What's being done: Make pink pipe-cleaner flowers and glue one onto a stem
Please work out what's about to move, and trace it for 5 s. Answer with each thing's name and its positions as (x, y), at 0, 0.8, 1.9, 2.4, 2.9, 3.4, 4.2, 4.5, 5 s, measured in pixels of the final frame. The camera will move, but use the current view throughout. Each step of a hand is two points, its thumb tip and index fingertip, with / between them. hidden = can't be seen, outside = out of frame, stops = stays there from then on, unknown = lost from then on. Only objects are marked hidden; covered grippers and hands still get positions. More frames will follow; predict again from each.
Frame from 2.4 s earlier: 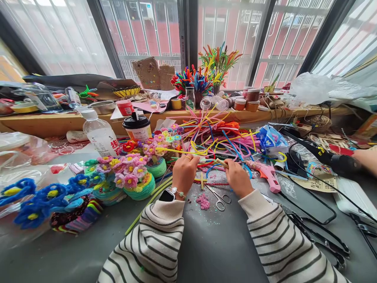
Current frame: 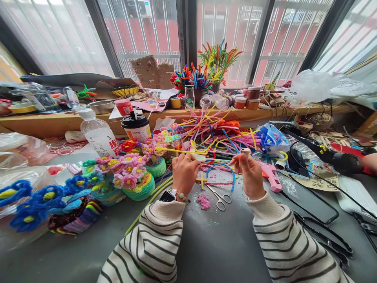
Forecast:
cream lighter: (246, 155) (213, 166) (206, 165) stops
left hand: (201, 165)/(201, 166) (194, 156)/(195, 155) (191, 154)/(189, 151) (193, 155)/(192, 151) stops
right hand: (242, 155)/(234, 161) (216, 158)/(216, 179) (209, 154)/(208, 174) stops

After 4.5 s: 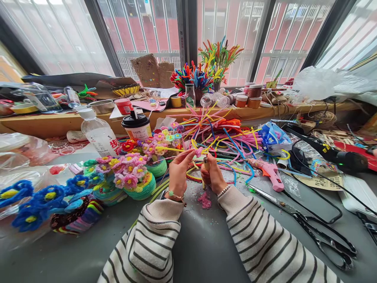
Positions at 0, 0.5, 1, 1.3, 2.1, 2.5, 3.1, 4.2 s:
cream lighter: (206, 163) (206, 163) (205, 163) (205, 163) (229, 163) (226, 165) hidden hidden
small pink pipe-cleaner flower: (198, 152) (198, 152) (198, 152) (198, 152) (195, 152) (197, 155) (186, 145) (152, 104)
left hand: (195, 154)/(194, 150) (195, 154)/(194, 151) (195, 154)/(194, 151) (195, 154)/(194, 150) (189, 153)/(190, 156) (192, 154)/(193, 153) (190, 154)/(195, 147) (154, 111)/(155, 111)
right hand: (207, 154)/(209, 173) (208, 154)/(209, 172) (207, 154)/(208, 173) (208, 154)/(208, 174) (247, 153)/(224, 162) (237, 154)/(220, 161) (221, 165)/(224, 161) (219, 165)/(222, 160)

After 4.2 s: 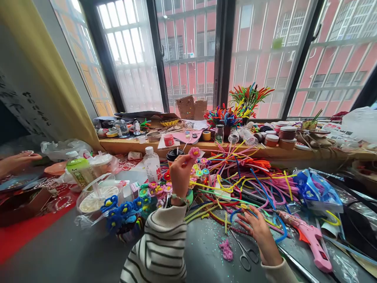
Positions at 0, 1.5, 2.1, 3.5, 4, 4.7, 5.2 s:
small pink pipe-cleaner flower: (195, 153) hidden (204, 162) stops
left hand: (196, 159)/(196, 158) (197, 167)/(195, 162) (202, 165)/(201, 164) (213, 182)/(213, 181) (219, 189)/(218, 188) (219, 191)/(219, 189) (216, 189)/(215, 187)
right hand: (246, 211)/(249, 204) (252, 208)/(249, 205) (253, 207)/(249, 206) (248, 209)/(245, 204) (244, 210)/(243, 202) (254, 214)/(247, 217) (266, 198)/(260, 196)

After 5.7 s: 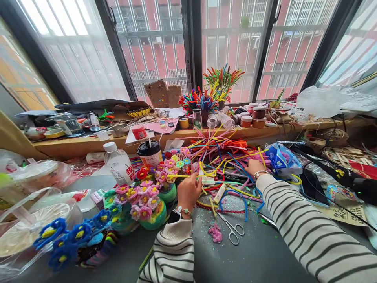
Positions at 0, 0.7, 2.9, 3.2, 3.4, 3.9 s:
long pink pipe cleaners: hidden hidden (231, 123) (242, 124) (245, 121) (249, 97)
right hand: (245, 167)/(247, 165) (245, 159)/(246, 159) (239, 110)/(243, 115) (251, 124)/(248, 131) (257, 126)/(253, 129) (251, 117)/(246, 124)

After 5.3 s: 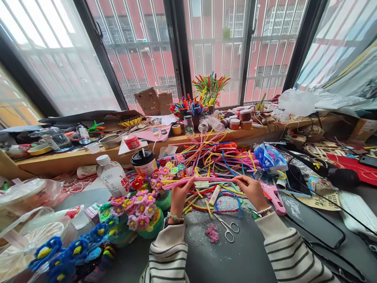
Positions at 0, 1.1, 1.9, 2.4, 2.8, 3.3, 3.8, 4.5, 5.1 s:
long pink pipe cleaners: (206, 180) (212, 190) (215, 165) (216, 160) (217, 162) (216, 182) (214, 184) (209, 197) (213, 193)
left hand: (195, 179)/(195, 178) (175, 176)/(176, 177) (189, 181)/(187, 180) (188, 179)/(187, 177) (192, 179)/(191, 177) (203, 186)/(203, 188) (210, 188)/(211, 191) (203, 184)/(205, 193) (199, 181)/(203, 185)
right hand: (234, 179)/(232, 181) (251, 172)/(251, 175) (246, 172)/(242, 166) (226, 182)/(231, 165) (241, 174)/(243, 162) (235, 178)/(228, 179) (221, 188)/(213, 188) (213, 197)/(204, 194) (230, 182)/(229, 192)

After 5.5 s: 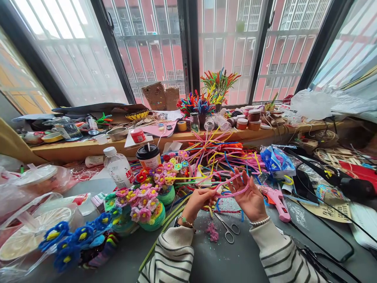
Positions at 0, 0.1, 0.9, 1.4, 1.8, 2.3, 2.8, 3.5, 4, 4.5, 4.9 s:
long pink pipe cleaners: (234, 186) (235, 187) (235, 191) (231, 190) (231, 190) (229, 188) (228, 187) (228, 190) (216, 183) (217, 184) (214, 182)
left hand: (215, 190)/(220, 194) (217, 193)/(221, 196) (220, 196)/(218, 201) (220, 198)/(216, 202) (219, 199)/(215, 202) (219, 200)/(216, 200) (216, 195)/(215, 194) (215, 197)/(215, 199) (203, 184)/(202, 183) (201, 183)/(200, 186) (205, 186)/(207, 178)
right hand: (250, 177)/(243, 174) (249, 177)/(243, 173) (247, 176)/(241, 171) (247, 177)/(240, 170) (246, 177)/(240, 173) (245, 178)/(238, 172) (247, 179)/(245, 178) (248, 178)/(246, 178) (233, 185)/(231, 183) (236, 183)/(234, 184) (229, 187)/(227, 184)

